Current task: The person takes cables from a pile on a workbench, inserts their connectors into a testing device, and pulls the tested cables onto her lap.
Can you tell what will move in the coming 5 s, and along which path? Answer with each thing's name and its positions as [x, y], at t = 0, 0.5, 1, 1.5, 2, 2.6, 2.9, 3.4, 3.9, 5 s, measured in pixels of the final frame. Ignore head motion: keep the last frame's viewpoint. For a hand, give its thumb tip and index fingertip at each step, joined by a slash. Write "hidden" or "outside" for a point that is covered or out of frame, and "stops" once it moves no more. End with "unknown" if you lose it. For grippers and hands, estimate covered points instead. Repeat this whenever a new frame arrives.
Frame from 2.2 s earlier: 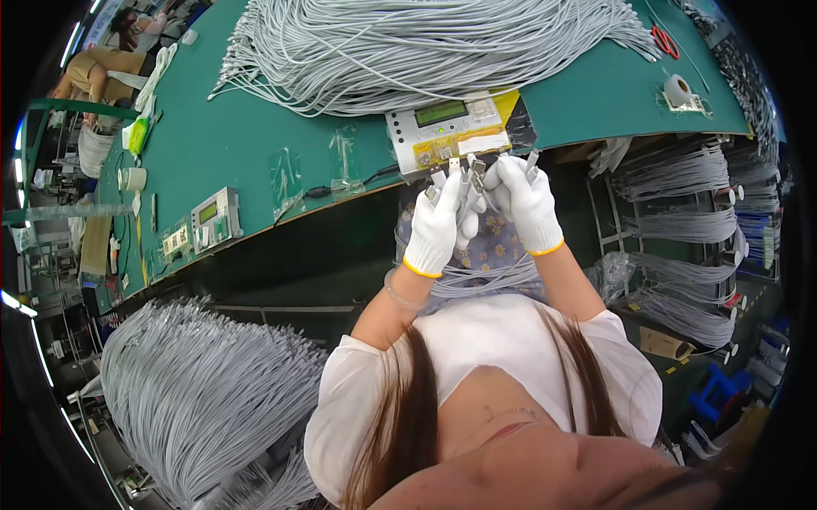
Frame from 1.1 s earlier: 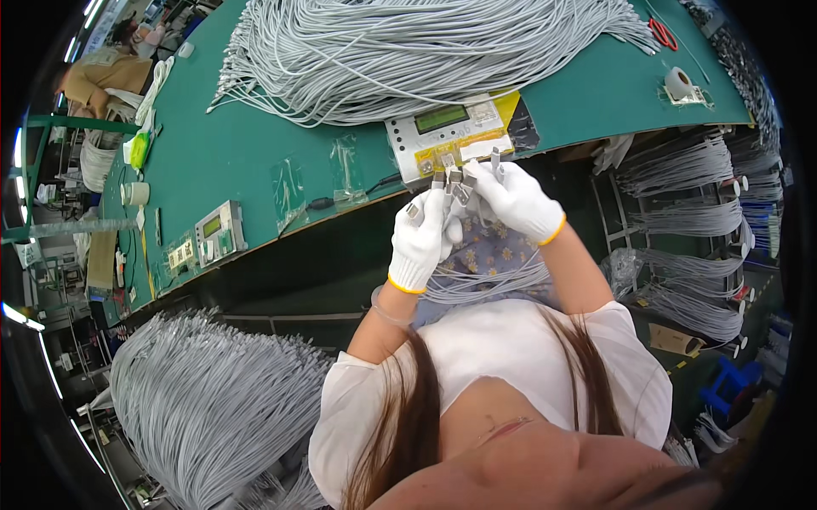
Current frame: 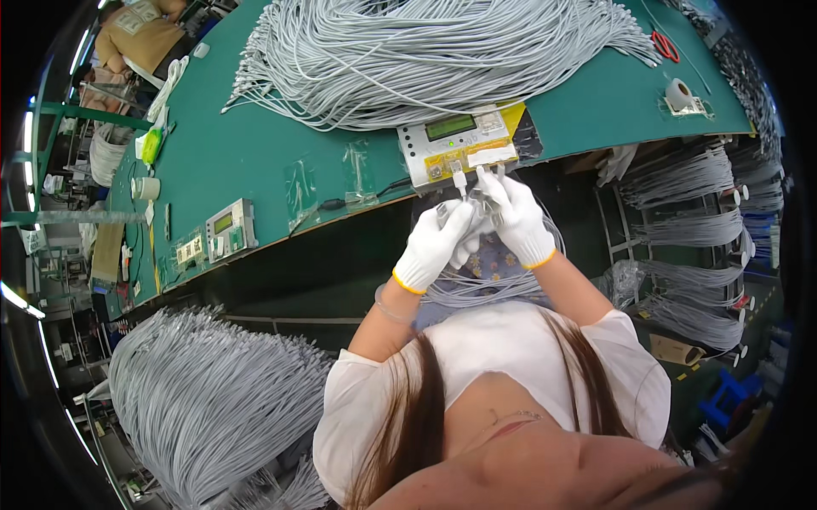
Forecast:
bunch of grey USB cables: [485, 289] [485, 287] [495, 288] [468, 296] [490, 294] stops
bunch of grey USB cables: hidden hidden hidden hidden hidden hidden hidden hidden [412, 9] [511, 227]
left hand: [463, 202]/[478, 215] [452, 202]/[477, 238] [461, 183]/[483, 202] [376, 236]/[372, 245] [469, 192]/[480, 213] [200, 232]/[181, 159] [303, 259]/[285, 192] [321, 257]/[286, 183] [373, 332]/[344, 257] [233, 200]/[243, 171]
right hand: [482, 175]/[476, 191] [477, 174]/[472, 198] [529, 172]/[512, 188] [480, 175]/[483, 213] [524, 190]/[523, 208] [688, 112]/[711, 48] unknown

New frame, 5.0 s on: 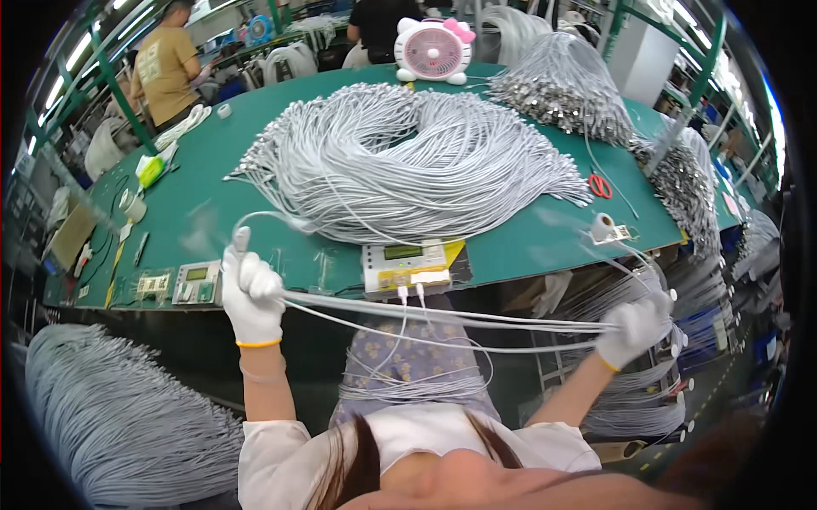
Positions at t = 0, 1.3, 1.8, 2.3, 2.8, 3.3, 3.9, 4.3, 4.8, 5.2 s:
bunch of grey USB cables: [440, 320] [413, 392] [422, 388] [409, 383] [421, 380] [426, 380] [427, 381] [426, 381] [423, 384] [413, 383]
left hand: [224, 250]/[243, 229] [209, 340]/[213, 342] [393, 303]/[410, 307] [383, 341]/[392, 343] [405, 313]/[409, 326] [410, 316]/[411, 318] [409, 297]/[419, 315] [402, 298]/[416, 310] [404, 291]/[418, 313] [398, 311]/[406, 327]
right hand: [662, 314]/[658, 323] [596, 366]/[597, 364] [463, 306]/[462, 307] [419, 298]/[416, 320] [427, 297]/[427, 322] [457, 289]/[445, 303] [452, 296]/[451, 321] [454, 288]/[452, 314] [446, 295]/[438, 314] [423, 297]/[416, 319]

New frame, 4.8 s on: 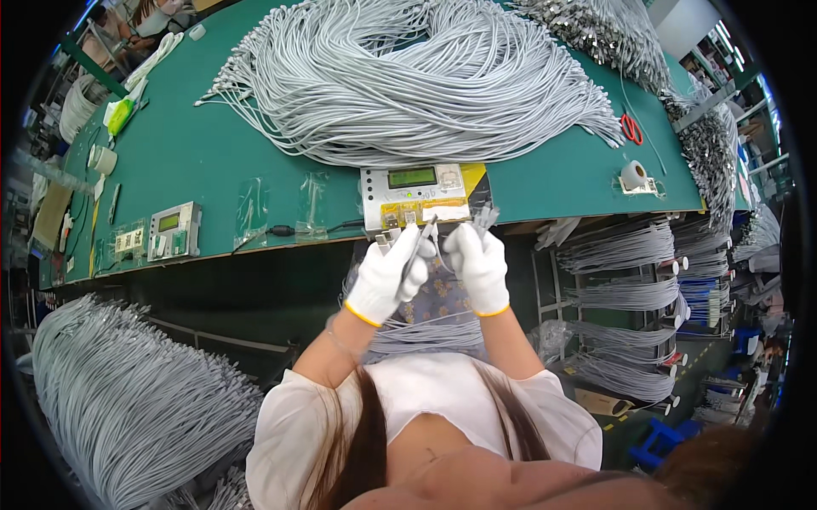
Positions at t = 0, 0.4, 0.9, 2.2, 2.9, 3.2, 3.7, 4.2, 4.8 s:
bunch of grey USB cables: [429, 337] [418, 334] [427, 333] [420, 335] [430, 331] [436, 332] [423, 341] [401, 345] [408, 352]
left hand: [410, 228]/[425, 254] [402, 252]/[410, 269] [397, 242]/[412, 262] [402, 244]/[414, 264] [406, 236]/[422, 258] [424, 251]/[433, 276] [413, 227]/[425, 262] [407, 244]/[418, 260] [398, 227]/[415, 254]
right hand: [458, 234]/[448, 255] [431, 234]/[422, 258] [458, 230]/[447, 234] [436, 225]/[424, 248] [477, 226]/[455, 231] [469, 225]/[453, 244] [442, 250]/[443, 246] [435, 228]/[426, 248] [474, 218]/[455, 233]

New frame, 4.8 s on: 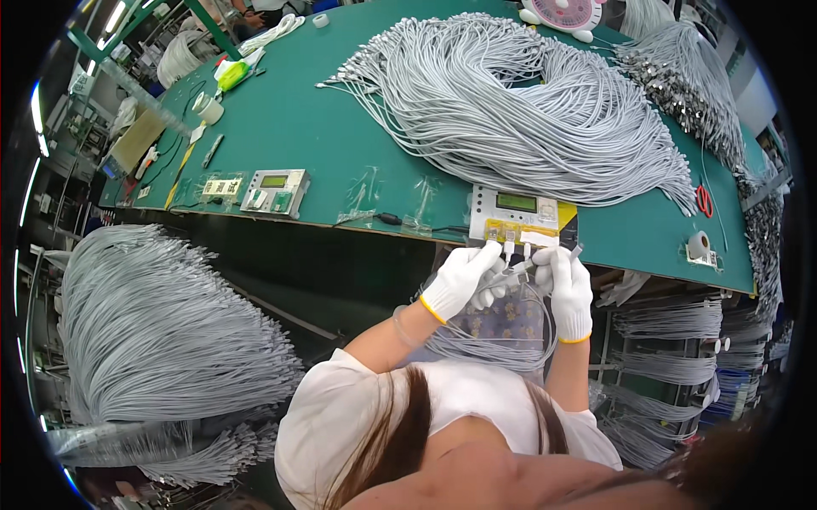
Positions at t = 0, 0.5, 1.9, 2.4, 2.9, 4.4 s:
bunch of grey USB cables: [483, 349] [486, 348] [463, 345] [473, 356] [473, 356] hidden
bunch of grey USB cables: hidden hidden hidden [509, 50] [573, 98] [503, 323]
left hand: [494, 244]/[501, 272] [490, 263]/[482, 290] [340, 265]/[340, 260] [496, 248]/[509, 264] [534, 238]/[540, 262] [477, 191]/[496, 187]
right hand: [559, 252]/[539, 262] [526, 249]/[512, 263] [552, 344]/[550, 349] [553, 58]/[551, 61] [613, 121]/[614, 121] [611, 264]/[598, 251]

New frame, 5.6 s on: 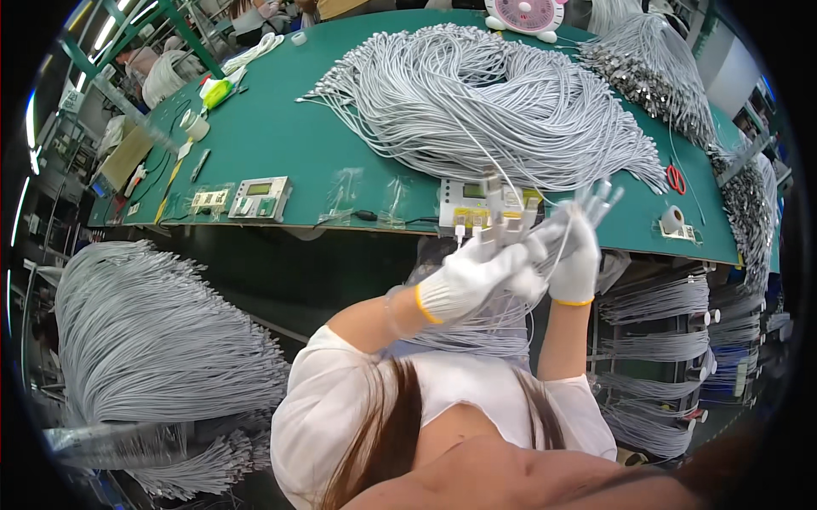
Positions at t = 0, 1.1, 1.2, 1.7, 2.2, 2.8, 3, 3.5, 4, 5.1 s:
bunch of grey USB cables: [479, 334] [476, 336] [479, 335] [460, 328] [476, 328] [479, 322] [481, 328] [475, 329] stops
left hand: [511, 239]/[527, 225] [453, 258]/[466, 258] [474, 274]/[487, 270] [444, 271]/[451, 277] [454, 249]/[467, 262] [474, 252]/[472, 261] [477, 245]/[481, 260] [480, 256]/[482, 264] [476, 243]/[477, 254] [468, 238]/[475, 257]
right hand: [580, 213]/[571, 206] [573, 264]/[573, 253] [533, 249]/[529, 253] [490, 244]/[482, 271] [496, 237]/[494, 258] [524, 227]/[502, 242] [528, 243]/[509, 258] [517, 241]/[512, 266] [514, 245]/[515, 273] [522, 239]/[506, 248]

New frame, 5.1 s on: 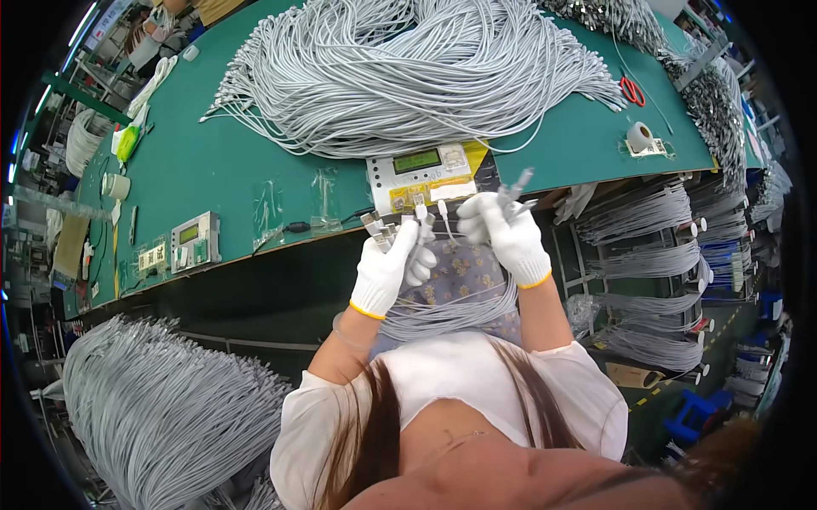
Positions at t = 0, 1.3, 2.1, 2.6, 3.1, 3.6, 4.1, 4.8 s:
left hand: [414, 218]/[429, 233] [413, 226]/[421, 248] [424, 220]/[438, 244] [414, 227]/[431, 243] [413, 226]/[425, 249] [410, 226]/[430, 242] [396, 219]/[425, 242] [407, 214]/[422, 242]
right hand: [475, 201]/[460, 215] [437, 204]/[430, 230] [470, 208]/[462, 230] [438, 211]/[429, 229] [436, 210]/[428, 235] [481, 205]/[463, 206] [476, 202]/[456, 217] [442, 210]/[432, 230]

